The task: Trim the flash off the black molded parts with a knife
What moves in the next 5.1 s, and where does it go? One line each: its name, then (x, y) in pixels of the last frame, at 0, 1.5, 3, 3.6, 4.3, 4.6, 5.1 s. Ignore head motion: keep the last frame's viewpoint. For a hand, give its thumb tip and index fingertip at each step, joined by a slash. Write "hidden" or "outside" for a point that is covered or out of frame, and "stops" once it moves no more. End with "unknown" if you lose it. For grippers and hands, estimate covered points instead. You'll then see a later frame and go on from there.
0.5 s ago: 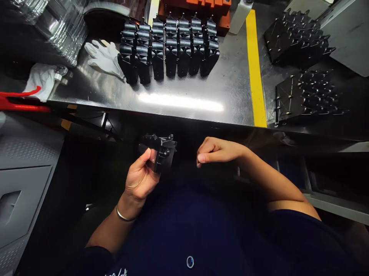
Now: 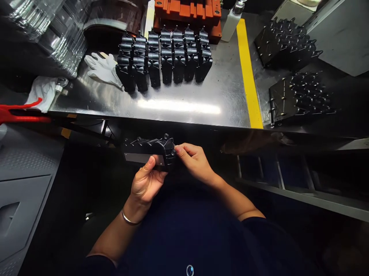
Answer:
black molded plastic housing: (150, 153) (157, 158) (131, 155) (153, 158) (140, 156) (150, 155) (155, 157)
slim metal craft knife: (177, 149) (186, 155) (179, 160) (195, 136) (197, 157) (205, 157) (205, 156)
left hand: (154, 157)/(154, 154) (159, 159)/(157, 162) (157, 162)/(156, 163) (159, 161)/(160, 167) (161, 160)/(161, 162) (167, 164)/(165, 167) (167, 163)/(168, 162)
right hand: (174, 147)/(172, 157) (186, 157)/(183, 162) (177, 159)/(183, 170) (189, 143)/(186, 139) (179, 155)/(181, 160) (182, 171)/(191, 174) (182, 170)/(192, 170)

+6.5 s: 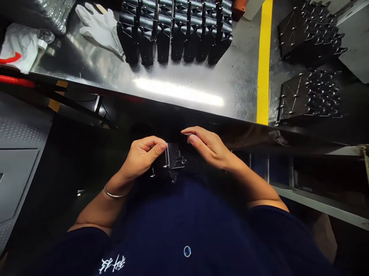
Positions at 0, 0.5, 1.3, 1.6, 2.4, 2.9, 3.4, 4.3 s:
slim metal craft knife: (189, 135) (186, 155) (190, 147) (186, 151) (186, 156) (188, 161) (192, 160) (195, 154)
left hand: (169, 143)/(166, 149) (172, 147)/(169, 153) (171, 148)/(168, 153) (169, 147)/(167, 152) (171, 146)/(166, 153) (175, 149)/(168, 155) (175, 147)/(169, 153) (177, 141)/(172, 147)
right hand: (189, 140)/(181, 136) (187, 157)/(175, 147) (190, 146)/(184, 151) (185, 150)/(184, 157) (189, 155)/(187, 161) (190, 162)/(192, 170) (181, 174)/(196, 167) (187, 164)/(198, 161)

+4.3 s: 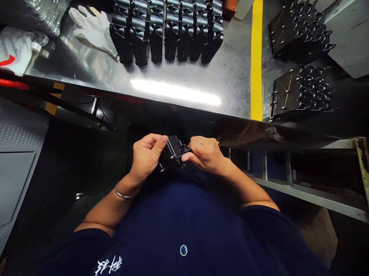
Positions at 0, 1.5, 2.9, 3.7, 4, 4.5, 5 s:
black molded plastic housing: (172, 153) (167, 153) (173, 126) (227, 29) stops
black molded plastic housing: (284, 93) (284, 93) (284, 93) (284, 93) (286, 92) (173, 103) (170, 116)
slim metal craft knife: (190, 150) (184, 147) hidden (294, 56) (260, 74) (206, 102) (203, 99)
left hand: (171, 137)/(168, 143) (168, 129)/(165, 140) (151, 104)/(157, 111) (162, 109)/(158, 111) (198, 119)/(193, 121) (171, 112)/(164, 105) (163, 122)/(161, 116)
right hand: (182, 160)/(194, 157) (185, 148)/(183, 153) (177, 145)/(181, 124) (281, 51)/(281, 55) (281, 106)/(287, 107) (201, 100)/(196, 101) (186, 90)/(187, 95)

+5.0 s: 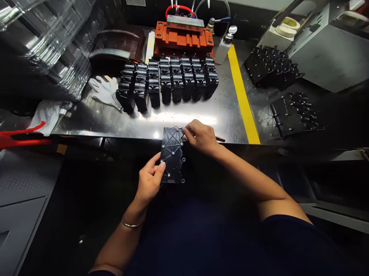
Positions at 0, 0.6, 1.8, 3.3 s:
slim metal craft knife: (201, 134) (203, 131) (203, 137) (201, 151)
right hand: (184, 129)/(186, 132) (184, 129)/(187, 132) (183, 141)/(188, 143) (183, 146)/(187, 150)

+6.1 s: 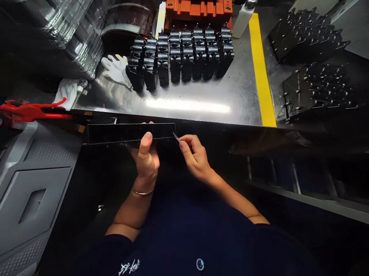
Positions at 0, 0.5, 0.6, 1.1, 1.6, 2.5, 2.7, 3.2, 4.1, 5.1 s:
black molded plastic housing: (130, 133) (140, 145) (122, 145) (128, 138) (153, 142) (164, 163) (167, 167) (161, 174) (174, 163) (176, 147)
slim metal craft knife: (179, 140) (181, 144) (193, 140) (184, 151) (189, 149) (192, 124) (199, 123) (209, 138) (192, 132) (203, 137)
left hand: (151, 133)/(142, 123) (158, 141)/(141, 133) (145, 140)/(131, 133) (150, 143)/(140, 134) (149, 141)/(156, 140) unknown
right hand: (179, 143)/(176, 139) (184, 145)/(182, 145) (190, 144)/(189, 146) (181, 153)/(179, 151) (187, 150)/(185, 149) (190, 127)/(189, 125) (197, 127)/(195, 126) (199, 150)/(196, 148) (192, 135)/(185, 136) (193, 148)/(199, 140)

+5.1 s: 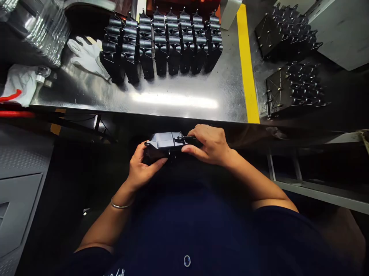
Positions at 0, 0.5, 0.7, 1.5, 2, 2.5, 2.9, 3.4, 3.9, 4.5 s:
black molded plastic housing: (164, 147) (168, 152) (170, 153) (165, 155) (172, 162) (167, 168) (168, 165) (169, 165) (177, 140) (155, 148)
slim metal craft knife: (192, 137) (203, 143) (202, 144) (201, 144) (194, 152) (192, 153) (197, 149) (197, 158) (218, 140) (181, 138)
left hand: (166, 158)/(154, 143) (165, 163)/(159, 147) (166, 167)/(163, 149) (161, 162)/(157, 147) (164, 171)/(166, 158) (161, 168)/(168, 157) (162, 166)/(170, 154) (164, 165)/(171, 152) (155, 146)/(138, 131) (153, 149)/(155, 145)
right hand: (182, 150)/(188, 140) (182, 159)/(198, 148) (183, 164)/(200, 152) (191, 147)/(199, 152) (190, 156)/(206, 159) (181, 179)/(190, 157) (180, 176)/(193, 158) (189, 172)/(198, 161) (199, 140)/(199, 138) (183, 141)/(175, 140)

